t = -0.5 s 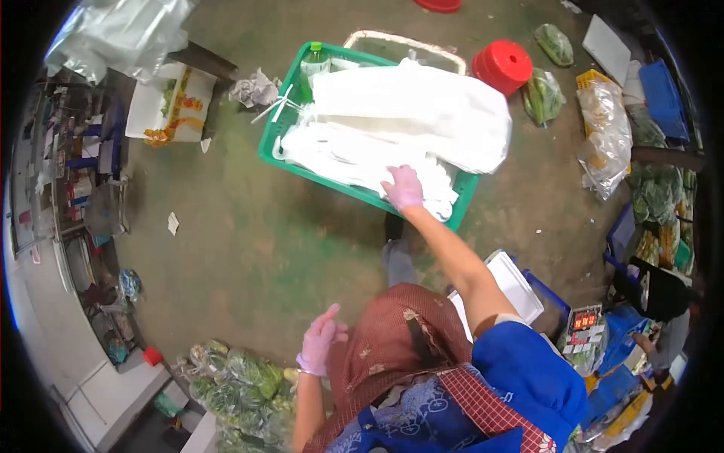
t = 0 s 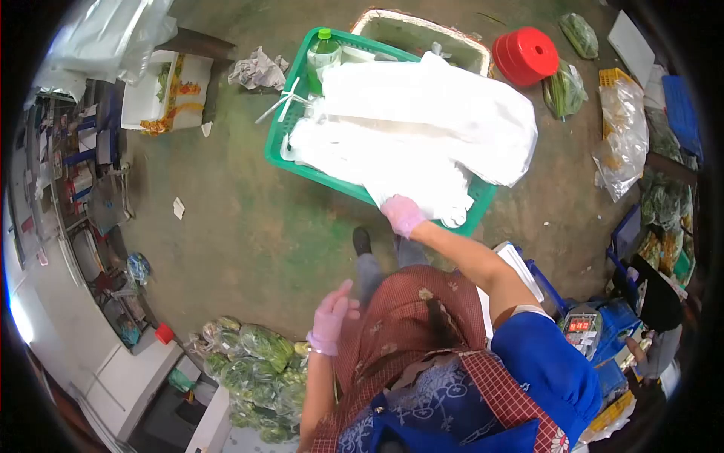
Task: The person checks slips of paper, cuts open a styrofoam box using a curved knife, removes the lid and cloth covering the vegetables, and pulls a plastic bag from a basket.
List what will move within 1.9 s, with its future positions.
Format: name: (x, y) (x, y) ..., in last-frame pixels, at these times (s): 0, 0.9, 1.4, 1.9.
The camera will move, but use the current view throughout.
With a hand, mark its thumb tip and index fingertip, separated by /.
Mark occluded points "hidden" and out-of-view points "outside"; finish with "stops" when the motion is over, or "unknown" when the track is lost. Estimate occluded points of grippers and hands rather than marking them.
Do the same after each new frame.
clear plastic bag: (398, 181) (396, 252) (412, 274) (453, 377)
left hand: (346, 299)/(347, 287) (353, 203)/(341, 187) (361, 223)/(372, 229) (474, 364)/(471, 360)
right hand: (394, 216)/(392, 212) (386, 288)/(384, 279) (409, 324)/(410, 323) (449, 398)/(449, 393)

